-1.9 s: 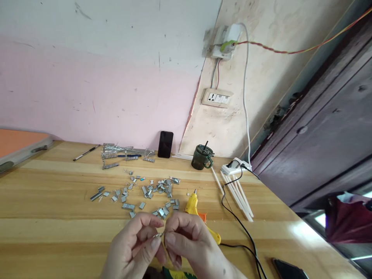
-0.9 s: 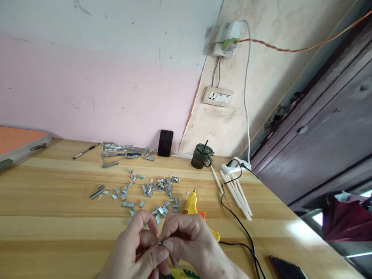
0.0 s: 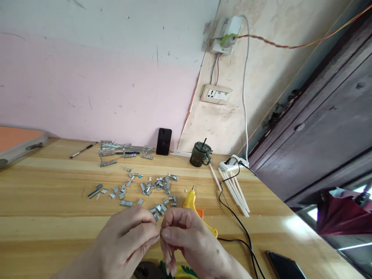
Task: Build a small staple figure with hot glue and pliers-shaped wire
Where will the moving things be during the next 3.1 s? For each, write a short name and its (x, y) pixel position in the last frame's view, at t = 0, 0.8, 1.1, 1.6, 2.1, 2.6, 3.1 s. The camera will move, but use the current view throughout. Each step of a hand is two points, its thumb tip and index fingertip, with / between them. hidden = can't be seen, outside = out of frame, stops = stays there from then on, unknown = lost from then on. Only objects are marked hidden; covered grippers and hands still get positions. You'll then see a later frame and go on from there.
thin silver wire piece: (161, 234) (159, 235) (159, 229) (159, 225) (154, 226) (160, 230) (162, 227)
left hand: (150, 229)/(160, 237) (152, 238)/(159, 246) (154, 229)/(156, 244) (154, 224)/(163, 223) (155, 225)/(157, 234) (164, 227)/(161, 242) (163, 225)/(158, 238)
right hand: (161, 232)/(164, 237) (164, 232)/(166, 239) (162, 227)/(165, 235) (164, 222)/(162, 229) (161, 227)/(163, 238) (160, 228)/(165, 230) (165, 218)/(167, 222)

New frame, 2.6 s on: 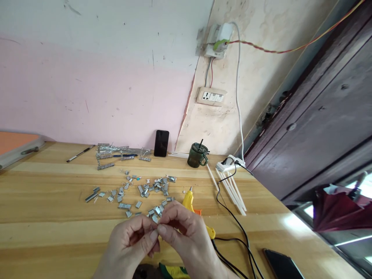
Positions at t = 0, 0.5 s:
right hand: (157, 228)/(163, 230) (162, 218)/(164, 223)

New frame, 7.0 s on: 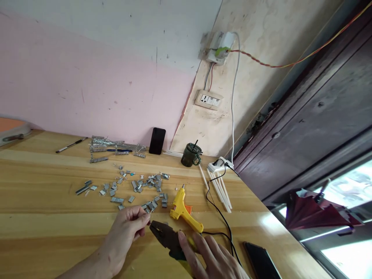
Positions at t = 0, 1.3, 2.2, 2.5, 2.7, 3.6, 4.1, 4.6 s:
thin silver wire piece: (150, 215) (150, 217) (161, 230) (164, 236) (165, 239) (162, 235) (163, 236) (161, 238)
pliers with yellow-green handles: (180, 248) (153, 270) stops
left hand: (156, 212)/(147, 226) (157, 215)/(155, 230) (167, 230)/(161, 239) (166, 238)/(156, 252) (168, 241)/(156, 258) (170, 240)/(163, 237) (168, 230)/(168, 240) (166, 239)/(165, 247)
right hand: (198, 254)/(179, 234) (155, 272)/(156, 260) (162, 236)/(167, 247) (163, 244)/(168, 251) (168, 244)/(173, 253) (167, 234)/(170, 253) (169, 234)/(171, 247) (166, 237)/(166, 243)

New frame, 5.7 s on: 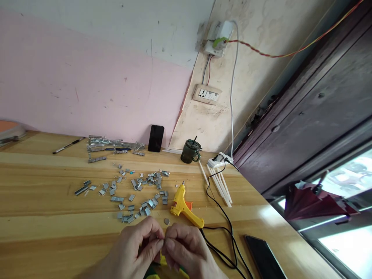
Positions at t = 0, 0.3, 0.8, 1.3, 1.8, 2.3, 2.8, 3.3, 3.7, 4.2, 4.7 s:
thin silver wire piece: (163, 241) (164, 238) (170, 243) (167, 253) (168, 243) (168, 232) (167, 231) (166, 238) (166, 238) (164, 237) (165, 254)
left hand: (171, 235)/(161, 248) (173, 236)/(161, 247) (164, 239)/(168, 237) (159, 237)/(165, 249) (162, 236)/(163, 233) (167, 237)/(169, 236) (167, 236)/(168, 245) (171, 234)/(163, 247) (171, 234)/(161, 251) (173, 235)/(158, 245) (173, 257)/(163, 263)
right hand: (168, 239)/(170, 256) (165, 243)/(171, 258) (175, 232)/(180, 248) (172, 240)/(178, 256) (175, 236)/(175, 251) (176, 223)/(174, 241) (171, 227)/(171, 243) (172, 235)/(171, 251) (171, 248)/(170, 252) (166, 249)/(169, 256) (167, 251)/(174, 259)

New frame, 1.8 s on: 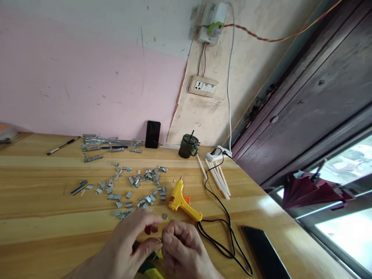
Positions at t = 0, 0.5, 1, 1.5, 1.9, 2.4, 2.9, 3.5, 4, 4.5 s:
thin silver wire piece: (162, 239) (164, 228) (162, 228) (161, 234) (161, 235) (159, 234) (161, 250) (166, 243) (160, 239) (158, 233)
left hand: (157, 233)/(157, 230) (162, 234)/(165, 232) (163, 232)/(164, 241) (165, 230)/(158, 243) (165, 231)/(156, 247) (167, 231)/(153, 242) (169, 252)/(159, 259) (158, 244)/(165, 247) (154, 239)/(160, 237) (156, 235)/(160, 232)
right hand: (169, 233)/(171, 246) (171, 220)/(170, 237) (165, 223)/(166, 239) (166, 232)/(167, 247) (165, 245)/(165, 248) (161, 245)/(165, 251) (163, 247)/(170, 254) (164, 232)/(168, 242) (159, 221)/(165, 236) (162, 219)/(159, 233)

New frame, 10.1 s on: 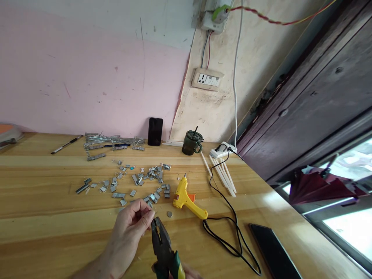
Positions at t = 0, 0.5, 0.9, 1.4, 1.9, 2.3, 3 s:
thin silver wire piece: (154, 217) (151, 211) (148, 205) (147, 206) (153, 207) (155, 211) (157, 222)
pliers with yellow-green handles: hidden hidden hidden (178, 237) (180, 241) (184, 244) hidden
left hand: (155, 208)/(149, 223) (153, 204)/(147, 219) (150, 200)/(143, 215) (150, 201)/(143, 215) (156, 205)/(151, 212) (160, 208)/(156, 213) (163, 221)/(152, 224)

